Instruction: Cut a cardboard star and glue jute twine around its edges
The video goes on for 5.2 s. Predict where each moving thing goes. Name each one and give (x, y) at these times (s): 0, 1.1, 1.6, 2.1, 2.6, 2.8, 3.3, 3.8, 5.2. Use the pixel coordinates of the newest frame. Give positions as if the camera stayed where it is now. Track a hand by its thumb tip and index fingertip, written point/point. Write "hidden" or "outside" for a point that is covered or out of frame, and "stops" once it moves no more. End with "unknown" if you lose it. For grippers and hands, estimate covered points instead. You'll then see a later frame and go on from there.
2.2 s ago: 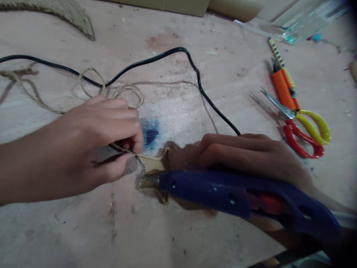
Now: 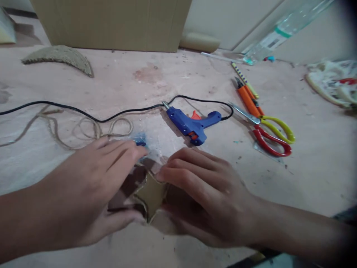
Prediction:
twine-edged cardboard star: (151, 194) (144, 192) (145, 194) (147, 195) (147, 196) (146, 195) (145, 193) (141, 192) (140, 194)
jute twine: (96, 132) (113, 132) (115, 133) (119, 133) (119, 135) (119, 134) (118, 131) (121, 122) (121, 122)
left hand: (139, 200)/(146, 164) (144, 200)/(149, 172) (142, 200)/(142, 181) (140, 197)/(142, 187) (143, 202)/(141, 188) (144, 203)/(139, 187) (144, 198)/(143, 182) (139, 163)/(136, 169) (130, 166)/(129, 173)
right hand: (160, 196)/(157, 186) (165, 172)/(161, 171) (163, 172)/(157, 174) (164, 176)/(156, 174) (162, 176)/(156, 173) (163, 176)/(153, 168) (160, 185)/(152, 176) (157, 186)/(151, 177) (160, 187)/(145, 174)

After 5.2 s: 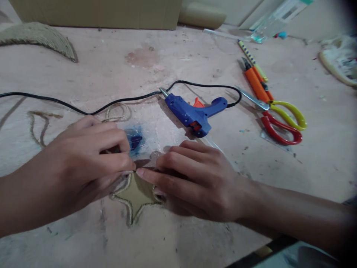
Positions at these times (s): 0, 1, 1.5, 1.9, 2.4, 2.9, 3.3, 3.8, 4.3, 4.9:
twine-edged cardboard star: (136, 194) (136, 193) (137, 193) (137, 197) (139, 195) (142, 195) (140, 196) (138, 201) stops
left hand: (124, 163)/(125, 171) (124, 164)/(131, 170) (127, 164)/(134, 170) (131, 167)/(134, 174) (128, 169)/(129, 178) (130, 183)/(133, 175) (134, 215)/(136, 182) (124, 195)/(136, 187) (123, 196)/(138, 189) (124, 200)/(147, 184)
right hand: (159, 185)/(142, 171) (157, 182)/(148, 174) (153, 184)/(148, 171) (150, 178)/(148, 178) (173, 141)/(176, 154) (198, 129)/(185, 118) (168, 181)/(157, 168) (160, 174)/(155, 177) (159, 178)/(155, 180) (159, 182)/(161, 183)

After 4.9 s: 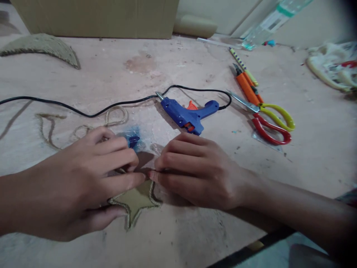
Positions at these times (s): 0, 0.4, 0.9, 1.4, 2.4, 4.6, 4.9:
twine-edged cardboard star: (136, 199) (137, 199) (137, 198) (136, 199) (142, 191) (148, 190) (146, 187)
jute twine: (110, 119) (109, 121) (108, 120) (108, 121) (107, 121) hidden (56, 111)
left hand: (123, 196)/(145, 181) (127, 195)/(143, 182) (128, 196)/(131, 186) (126, 194)/(131, 185) (116, 161)/(114, 170) unknown
right hand: (155, 178)/(158, 181) (157, 188)/(156, 185) (156, 191)/(148, 183) (155, 193)/(150, 187) (152, 183)/(143, 175) (164, 169)/(152, 159) (208, 117)/(182, 108)

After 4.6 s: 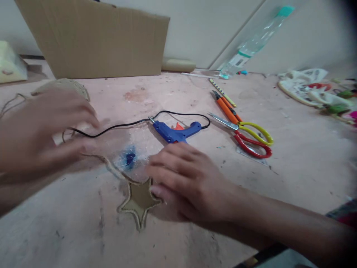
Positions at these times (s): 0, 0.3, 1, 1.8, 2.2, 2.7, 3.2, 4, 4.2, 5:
blue hot glue gun: (173, 134) (173, 134) (236, 108) (176, 192) (175, 192) (175, 192) (176, 191) (181, 193) (182, 195) (184, 202)
twine-edged cardboard star: (141, 199) (141, 199) (138, 193) (134, 196) (134, 195) (134, 195) (133, 196) (134, 195) (134, 194) (135, 190)
jute twine: hidden (71, 135) (64, 132) stops
right hand: (153, 180)/(145, 173) (191, 136)/(170, 129) (192, 119)/(195, 115) (164, 194)/(167, 184) (159, 184)/(165, 184) (159, 191)/(168, 184) (164, 196)/(172, 184) (165, 202)/(173, 187) (164, 199)/(173, 188) (160, 189)/(171, 193)

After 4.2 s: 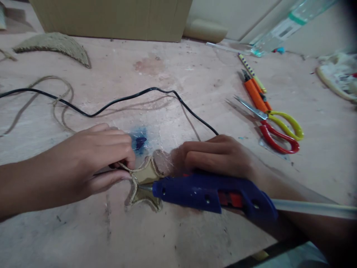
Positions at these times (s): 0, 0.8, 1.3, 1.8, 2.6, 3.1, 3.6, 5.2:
blue hot glue gun: (212, 194) (214, 202) (213, 205) (211, 208) (257, 150) (220, 108) (203, 111) (203, 111)
twine-edged cardboard star: (146, 184) (147, 180) (147, 180) (147, 180) (151, 164) (147, 165) (149, 166) (149, 176)
left hand: (134, 164)/(127, 172) (137, 168)/(128, 173) (135, 166)/(127, 172) (134, 166)/(127, 174) (130, 165)/(124, 174) (128, 164)/(120, 168) (127, 159)/(123, 164) (128, 161)/(127, 171)
right hand: (186, 194)/(193, 181) (177, 181)/(189, 186) (177, 185)/(186, 189) (179, 190)/(182, 189) (222, 169)/(222, 163) (210, 113)/(208, 107) (205, 136)/(200, 135) (194, 152)/(202, 171)

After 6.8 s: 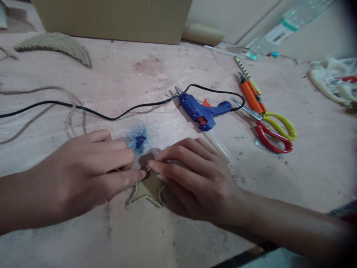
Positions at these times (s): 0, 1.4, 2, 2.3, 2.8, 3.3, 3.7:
left hand: (128, 174)/(134, 182) (135, 183)/(145, 181) (131, 168)/(124, 181) (132, 167)/(124, 180) (135, 164)/(125, 175) (137, 165)/(125, 176) (139, 162)/(124, 178)
right hand: (164, 171)/(150, 166) (164, 172)/(155, 167) (157, 178)/(149, 171) (153, 190)/(142, 177) (155, 191)/(141, 179) (158, 184)/(145, 172) (156, 186)/(144, 175)

